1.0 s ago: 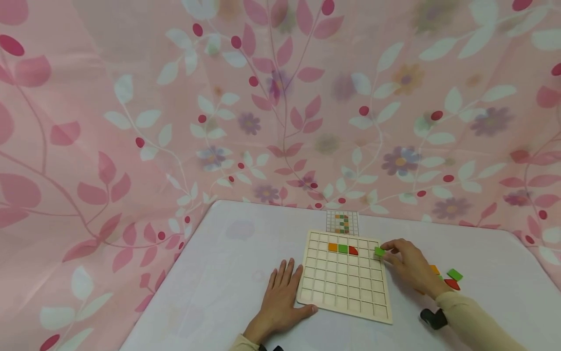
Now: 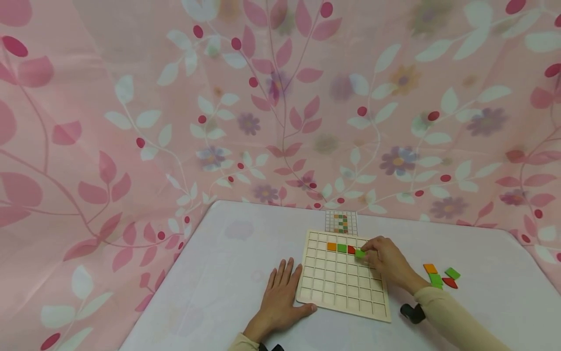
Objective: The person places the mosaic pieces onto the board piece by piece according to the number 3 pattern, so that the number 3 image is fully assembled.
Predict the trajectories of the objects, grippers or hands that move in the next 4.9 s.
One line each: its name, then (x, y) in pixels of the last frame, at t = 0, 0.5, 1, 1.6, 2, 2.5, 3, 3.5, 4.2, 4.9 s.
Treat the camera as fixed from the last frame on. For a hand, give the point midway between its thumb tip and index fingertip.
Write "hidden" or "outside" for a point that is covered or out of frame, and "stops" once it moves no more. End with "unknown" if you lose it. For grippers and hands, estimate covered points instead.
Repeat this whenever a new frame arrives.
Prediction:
right hand: (362, 257) (356, 260) (355, 262) (355, 262) (354, 262) (353, 263) (353, 262) (353, 261) (358, 258) (405, 266)

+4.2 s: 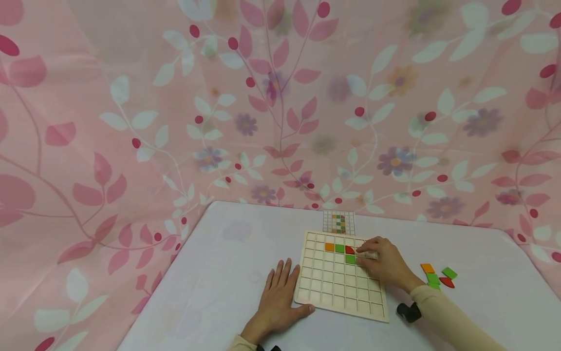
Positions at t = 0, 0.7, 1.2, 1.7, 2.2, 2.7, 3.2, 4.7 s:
right hand: (356, 259) (402, 266) (422, 273) (425, 274) (432, 282) (431, 282) (433, 273) (419, 272)

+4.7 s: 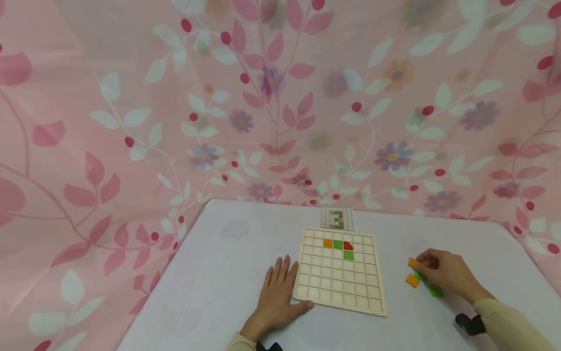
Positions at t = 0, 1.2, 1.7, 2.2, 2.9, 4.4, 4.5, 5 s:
orange square tile: (414, 263) (396, 257) (385, 258) (377, 261) (365, 262) (349, 265) stops
right hand: (417, 267) (399, 262) (388, 262) (378, 265) (365, 266) (349, 270) stops

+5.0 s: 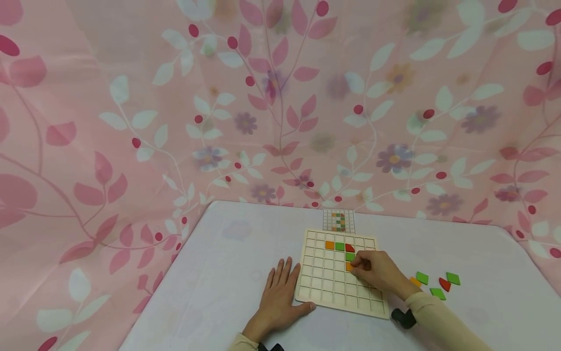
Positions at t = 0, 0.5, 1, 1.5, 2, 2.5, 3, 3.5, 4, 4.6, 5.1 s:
green square tile: (422, 278) (422, 278) (422, 278) (422, 278) (422, 278) (422, 278) (422, 276) (422, 274) (420, 273) (409, 268) (395, 264)
right hand: (351, 272) (351, 269) (351, 271) (378, 266) (419, 271) (424, 278) (424, 280) (426, 277) (425, 275) (415, 271) (399, 268)

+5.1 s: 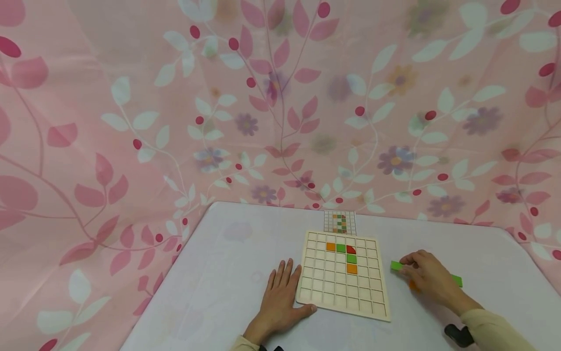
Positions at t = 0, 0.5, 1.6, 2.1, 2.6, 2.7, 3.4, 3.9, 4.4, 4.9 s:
green square tile: (396, 266) (379, 264) (349, 263) (344, 266) stops
right hand: (401, 269) (382, 267) (352, 266) (345, 270) stops

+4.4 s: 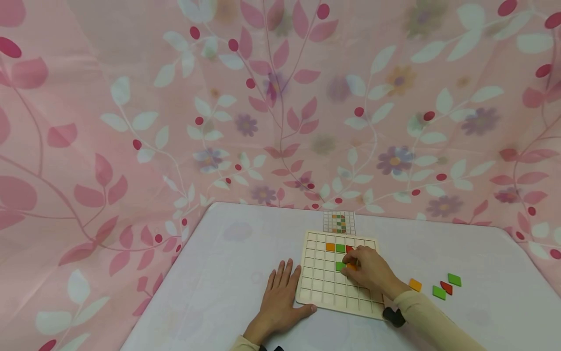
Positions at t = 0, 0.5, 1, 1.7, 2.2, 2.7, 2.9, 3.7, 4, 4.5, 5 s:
green square tile: (454, 280) (454, 280) (454, 280) (454, 280) (454, 280) (454, 278) (455, 279) (451, 279) (447, 278) (429, 276) (407, 274)
right hand: (342, 270) (344, 269) (368, 268) (423, 267) (452, 274) (454, 279) (456, 282) (456, 281) (450, 280) (432, 279) (410, 279)

